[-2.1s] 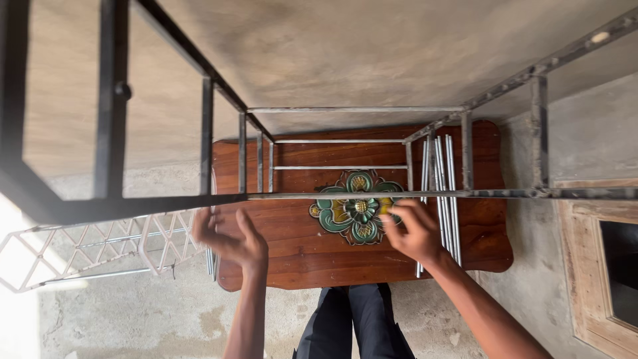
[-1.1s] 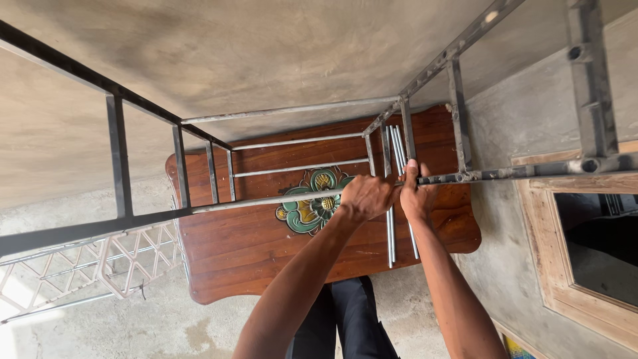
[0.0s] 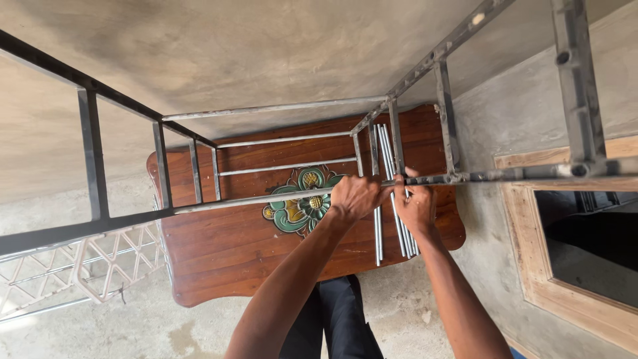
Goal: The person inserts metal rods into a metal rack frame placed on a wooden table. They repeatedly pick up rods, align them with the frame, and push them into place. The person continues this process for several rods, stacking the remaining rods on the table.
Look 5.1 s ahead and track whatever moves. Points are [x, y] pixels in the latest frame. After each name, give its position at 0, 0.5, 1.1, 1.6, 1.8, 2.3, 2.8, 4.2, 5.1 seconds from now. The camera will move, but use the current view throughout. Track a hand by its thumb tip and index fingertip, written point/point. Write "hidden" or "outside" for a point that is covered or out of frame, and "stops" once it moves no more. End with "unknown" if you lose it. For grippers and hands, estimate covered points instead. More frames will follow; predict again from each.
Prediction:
left hand: [391, 189]/[365, 201] [388, 189]/[363, 197] [391, 192]/[360, 202] [393, 189]/[361, 202] [393, 189]/[361, 203] [393, 189]/[361, 203] [394, 184]/[362, 200] [192, 214]/[172, 196] [202, 221]/[177, 205]
right hand: [400, 177]/[402, 169] [397, 179]/[403, 167] [396, 188]/[400, 178] [391, 185]/[399, 180] [392, 188]/[398, 179] [391, 189]/[396, 179] [399, 209]/[410, 193] [394, 172]/[394, 166] [391, 238]/[399, 231]

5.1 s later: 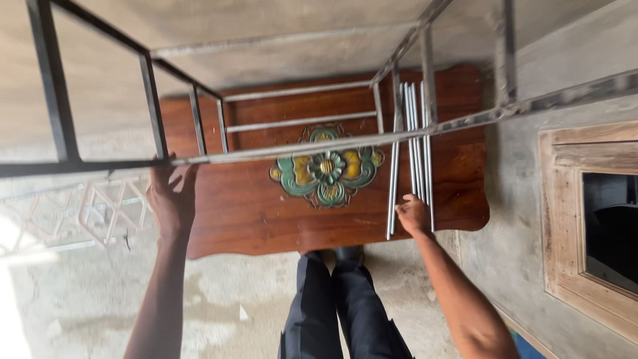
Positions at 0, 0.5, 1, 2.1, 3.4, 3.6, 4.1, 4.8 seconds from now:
silver metal rod: [394, 170] [395, 165] [395, 168] [416, 250] [254, 270] [253, 260] [252, 238] [285, 254]
left hand: [193, 170]/[164, 150] [228, 227]/[218, 218] [254, 249]/[247, 241] [331, 245]/[320, 231] [180, 232]/[173, 227] [178, 234]/[173, 231] [177, 234]/[179, 233] [237, 206]/[242, 207]
right hand: [395, 204]/[403, 198] [390, 211]/[402, 208] [387, 208]/[397, 208] [429, 302]/[433, 293] [407, 230]/[402, 218] [401, 217]/[395, 206] [377, 193]/[373, 189] [362, 237]/[355, 224]

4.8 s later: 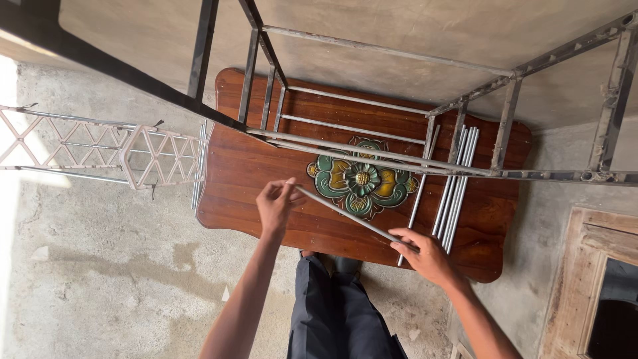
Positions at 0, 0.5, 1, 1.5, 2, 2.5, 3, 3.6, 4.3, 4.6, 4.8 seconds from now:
dark metal rack frame: [367, 110] [367, 110] [367, 110] [373, 119] [371, 119] [371, 121] [369, 119] [374, 126] [375, 126] [369, 133] [369, 132]
silver metal rod: [364, 223] [385, 210] [371, 162] [371, 149] [371, 128] [372, 117] [375, 116] [373, 110] [378, 92] [377, 97] [375, 97]
left hand: [290, 180]/[292, 182] [282, 171]/[277, 173] [243, 121]/[237, 111] [271, 113]/[264, 98] [271, 115]/[265, 89] [268, 118]/[262, 87] [273, 105]/[258, 73] [276, 94]/[265, 62] [272, 88]/[263, 67] [265, 93]/[268, 74] [265, 93]/[267, 73]
right hand: [394, 245]/[390, 232] [386, 216]/[385, 204] [362, 161]/[357, 146] [358, 145]/[353, 129] [357, 125]/[354, 106] [360, 119]/[356, 100] [359, 115]/[354, 100] [357, 109]/[353, 96] [347, 89]/[351, 84] [339, 92]/[344, 88] [336, 92]/[343, 88]

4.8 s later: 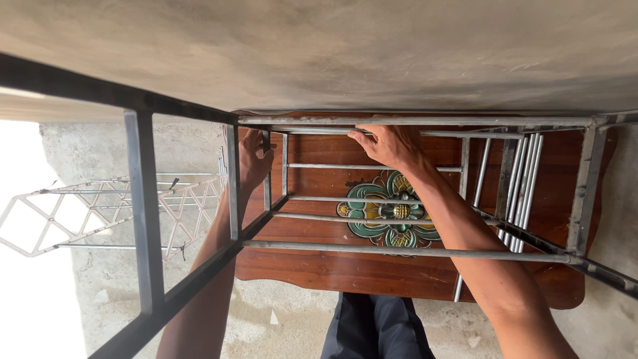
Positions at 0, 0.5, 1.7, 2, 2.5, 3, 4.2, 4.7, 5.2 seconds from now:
dark metal rack frame: [397, 179] [398, 177] [396, 174] [390, 176] [388, 178] [400, 184] [400, 184] [385, 158] [383, 163]
silver metal rod: [397, 132] [398, 129] [388, 128] [387, 127] [387, 129] [383, 130] [357, 114] [353, 116] [350, 123]
left hand: [270, 148]/[268, 126] [268, 147]/[256, 129] [277, 175]/[258, 147] [272, 168]/[259, 135] [271, 168]/[258, 136] [229, 199]/[237, 205] [433, 139]/[428, 103] [437, 136]/[444, 100] [427, 124]/[423, 124]
right hand: [351, 135]/[357, 125] [350, 130]/[359, 124] [344, 133]/[350, 127] [343, 134]/[348, 129] [341, 133]/[352, 131] [349, 151]/[353, 121] [502, 205]/[495, 207] [456, 137]/[475, 105] [458, 129]/[465, 111]

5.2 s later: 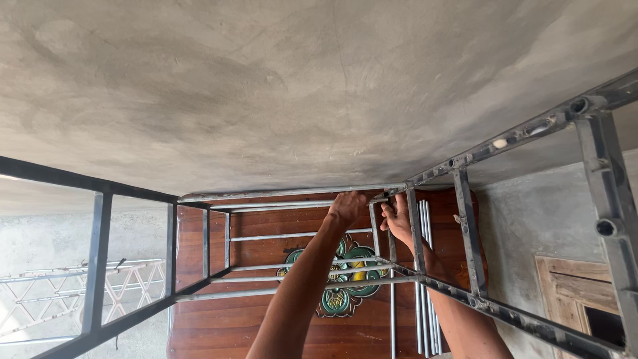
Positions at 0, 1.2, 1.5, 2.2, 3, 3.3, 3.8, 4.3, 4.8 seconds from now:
dark metal rack frame: [299, 237] [297, 240] [296, 242] [309, 244] [312, 255] [312, 258] stops
silver metal rod: [297, 203] [295, 209] [295, 207] [310, 209] [311, 218] [310, 219] [309, 228] stops
left hand: [360, 203]/[357, 203] [359, 209]/[356, 211] [354, 213]/[368, 195] [227, 221]/[212, 223] [212, 221]/[214, 229] stops
right hand: [382, 206]/[386, 192] [383, 209]/[394, 192] [375, 216]/[381, 205] [348, 214]/[357, 210] [352, 224]/[358, 224] [343, 227]/[344, 222] [339, 241]/[349, 241] [346, 231]/[351, 226] [329, 233]/[336, 230]

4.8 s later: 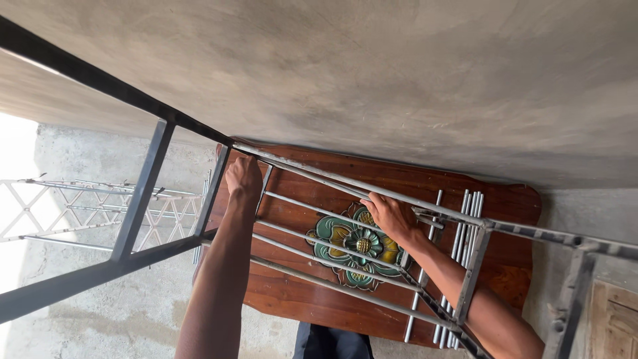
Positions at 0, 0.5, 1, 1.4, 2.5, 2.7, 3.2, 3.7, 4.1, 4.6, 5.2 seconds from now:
dark metal rack frame: [344, 224] [344, 224] [343, 228] [344, 226] [342, 226] [344, 226] [339, 227] [343, 222] [337, 223] [330, 221] [290, 354]
silver metal rod: [347, 189] [345, 190] [345, 192] [348, 191] [346, 190] [347, 193] [347, 191] [348, 196] [373, 216] [422, 253] [416, 298]
left hand: [249, 165]/[250, 168] [249, 170]/[250, 171] [250, 168]/[251, 172] [251, 168]/[250, 169] [249, 168]/[250, 171] [250, 166]/[251, 169] [248, 165]/[250, 168] [246, 159]/[248, 162] [253, 165]/[250, 166] [300, 188]/[280, 178] [45, 177]/outside
right hand: [363, 201]/[371, 200] [363, 205]/[369, 209] [365, 202]/[367, 208] [365, 204]/[365, 199] [364, 201]/[365, 199] [359, 203]/[362, 211] [361, 206]/[367, 196] [374, 210]/[380, 222] [394, 234]/[391, 231] [431, 266]/[430, 252] [443, 297]/[439, 279]

